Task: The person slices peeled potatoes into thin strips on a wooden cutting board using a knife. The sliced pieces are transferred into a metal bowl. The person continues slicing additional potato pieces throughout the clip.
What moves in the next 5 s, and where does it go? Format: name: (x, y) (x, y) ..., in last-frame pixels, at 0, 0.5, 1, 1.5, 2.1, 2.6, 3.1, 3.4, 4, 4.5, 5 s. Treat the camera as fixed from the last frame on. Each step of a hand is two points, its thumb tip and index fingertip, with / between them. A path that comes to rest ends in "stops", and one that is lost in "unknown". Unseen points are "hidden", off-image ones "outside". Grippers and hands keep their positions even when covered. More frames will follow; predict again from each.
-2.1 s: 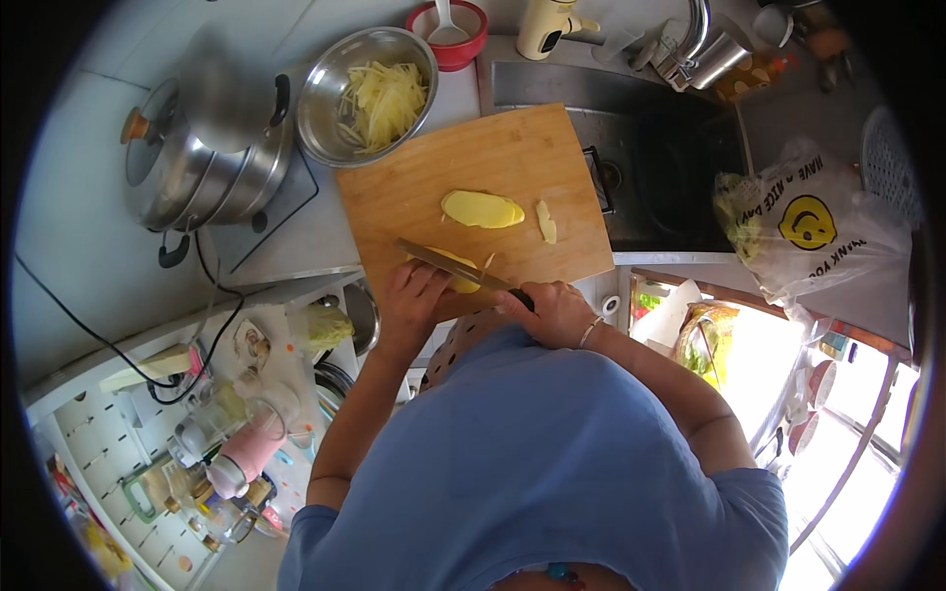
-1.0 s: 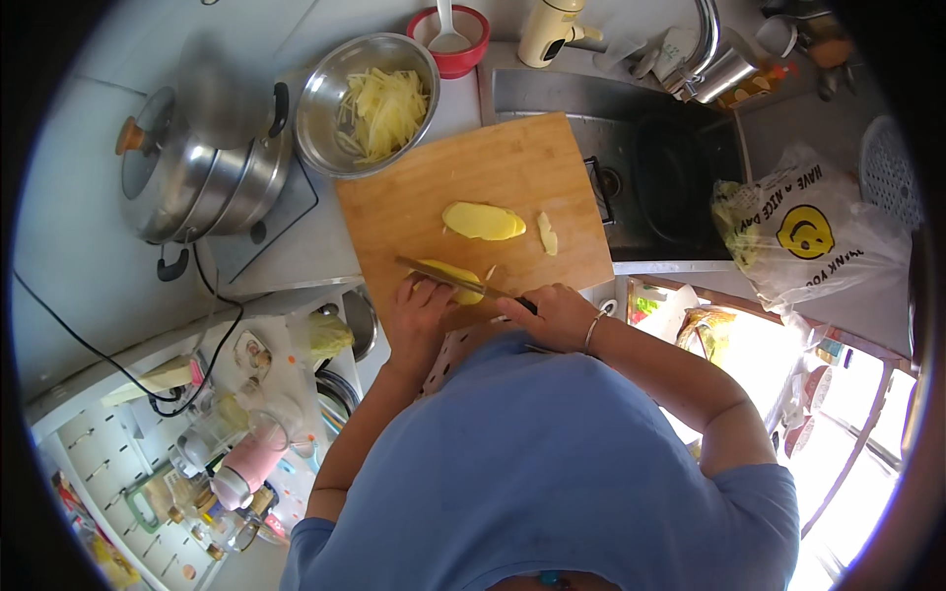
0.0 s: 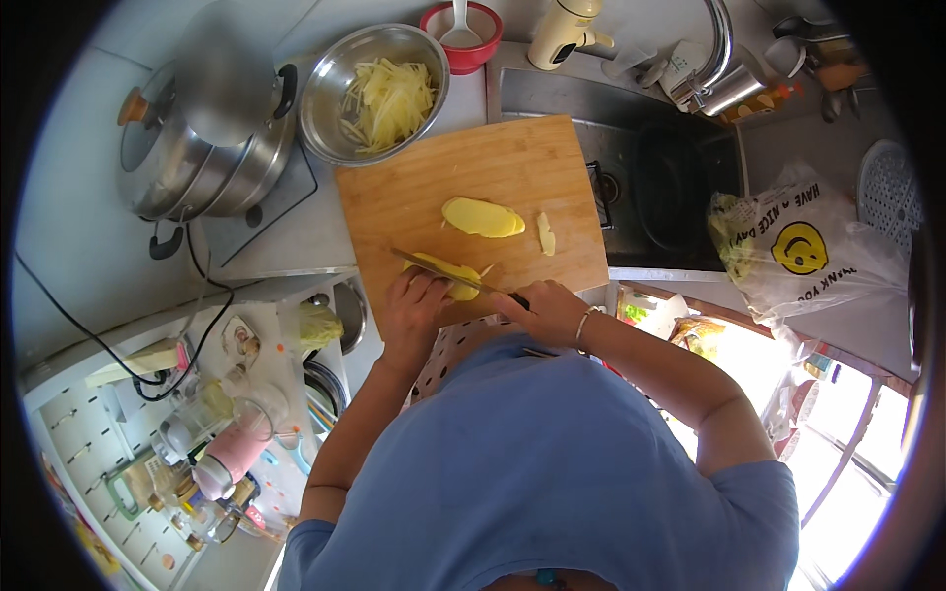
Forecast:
kitchen knife with black handle: (461, 279) (462, 279) (444, 267) (473, 284) (444, 269) (457, 278) (440, 265) (467, 286) (435, 269) (467, 284) (447, 275)
right hand: (494, 301)/(509, 317) (493, 301)/(511, 318) (470, 287)/(491, 295) (503, 306)/(523, 326) (474, 284)/(498, 298) (490, 298)/(515, 319) (467, 279)/(495, 298) (494, 303)/(519, 321) (458, 286)/(490, 297) (495, 299)/(524, 324) (473, 294)/(504, 312)

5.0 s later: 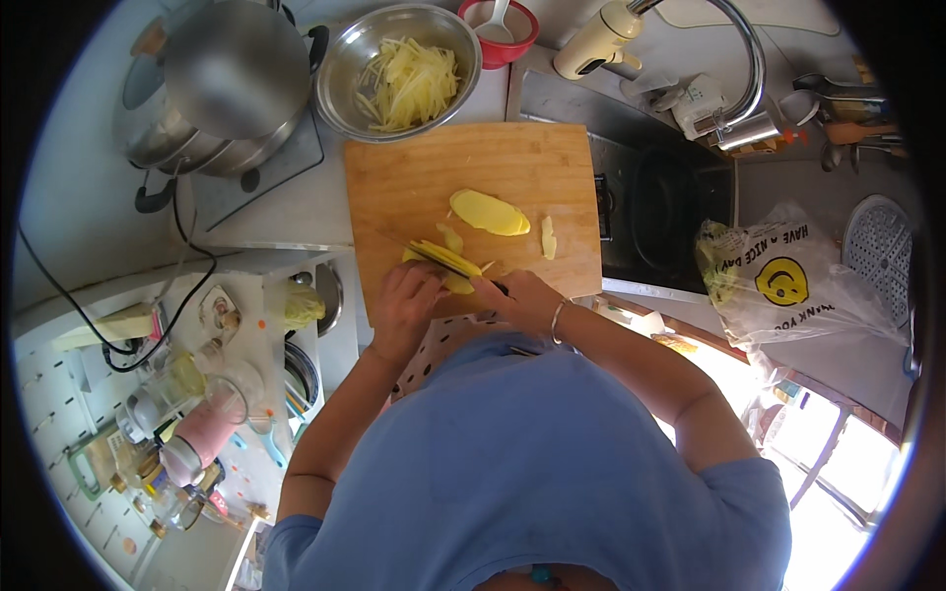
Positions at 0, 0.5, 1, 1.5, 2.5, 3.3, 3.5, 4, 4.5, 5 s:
kitchen knife with black handle: (446, 266) (464, 277) (438, 260) (465, 278) (499, 222) (504, 270) (489, 282) (495, 289) (509, 262) (502, 275)
bunch of potato slices: (449, 257) (449, 257) (449, 257) (449, 257) (455, 258) (435, 225) (428, 222) (411, 202) stops
left hand: (441, 292)/(441, 277) (440, 293)/(439, 276) (439, 292)/(437, 280) (440, 291)/(439, 276) (445, 261)/(446, 233) (422, 236)/(425, 215) (415, 231)/(419, 211) (387, 219)/(407, 184) (426, 296)/(437, 268) (426, 282)/(428, 254)
right hand: (474, 288)/(498, 309) (496, 298)/(513, 320) (460, 279)/(485, 293) (497, 299)/(511, 322) (539, 265)/(543, 303) (540, 296)/(545, 331) (524, 308)/(527, 321) (525, 309)/(529, 328) (540, 292)/(545, 323) (526, 296)/(541, 322)

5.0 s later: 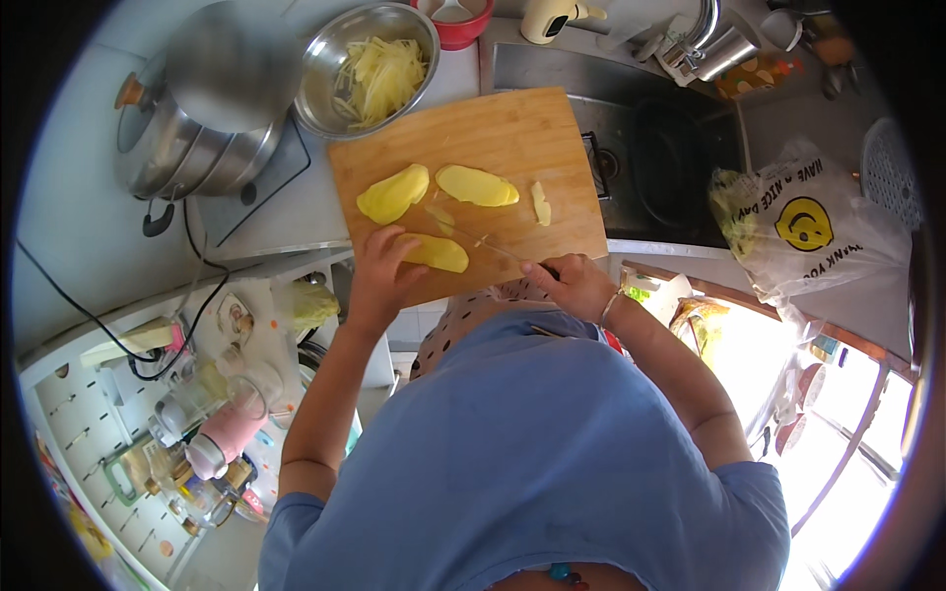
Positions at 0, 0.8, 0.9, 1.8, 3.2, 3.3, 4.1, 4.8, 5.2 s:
kitchen knife with black handle: (495, 248) (434, 244) (433, 245) (428, 245) (462, 266) (436, 251) (419, 249) (427, 254) (448, 264)
left hand: (423, 265)/(419, 237) (438, 270)/(436, 260) (437, 273)/(436, 261) (439, 272)/(436, 258) (440, 272)/(435, 261) stops
right hand: (521, 266)/(545, 292) (464, 270)/(500, 278) (466, 267)/(496, 275) (457, 264)/(492, 274) (483, 278)/(507, 300) (464, 269)/(490, 290) (451, 268)/(476, 284) (451, 269)/(479, 286) (474, 281)/(500, 305)

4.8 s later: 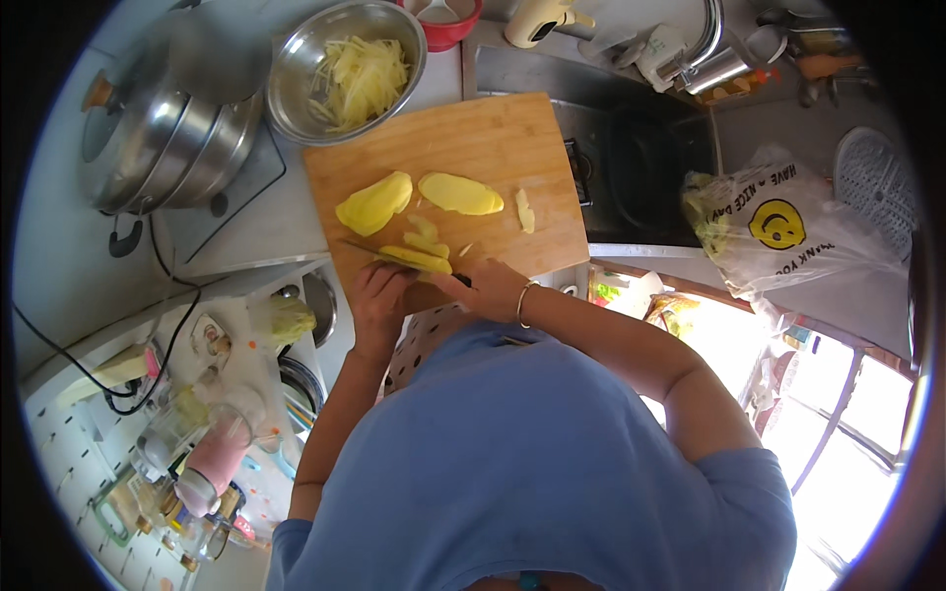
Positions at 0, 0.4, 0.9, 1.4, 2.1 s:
kitchen knife with black handle: (409, 264) (432, 275) (431, 275) (422, 267) (403, 266)
right hand: (436, 280)/(462, 295) (461, 291)/(485, 314) (462, 292)/(479, 311) (451, 282)/(472, 305) (433, 289)/(466, 303)

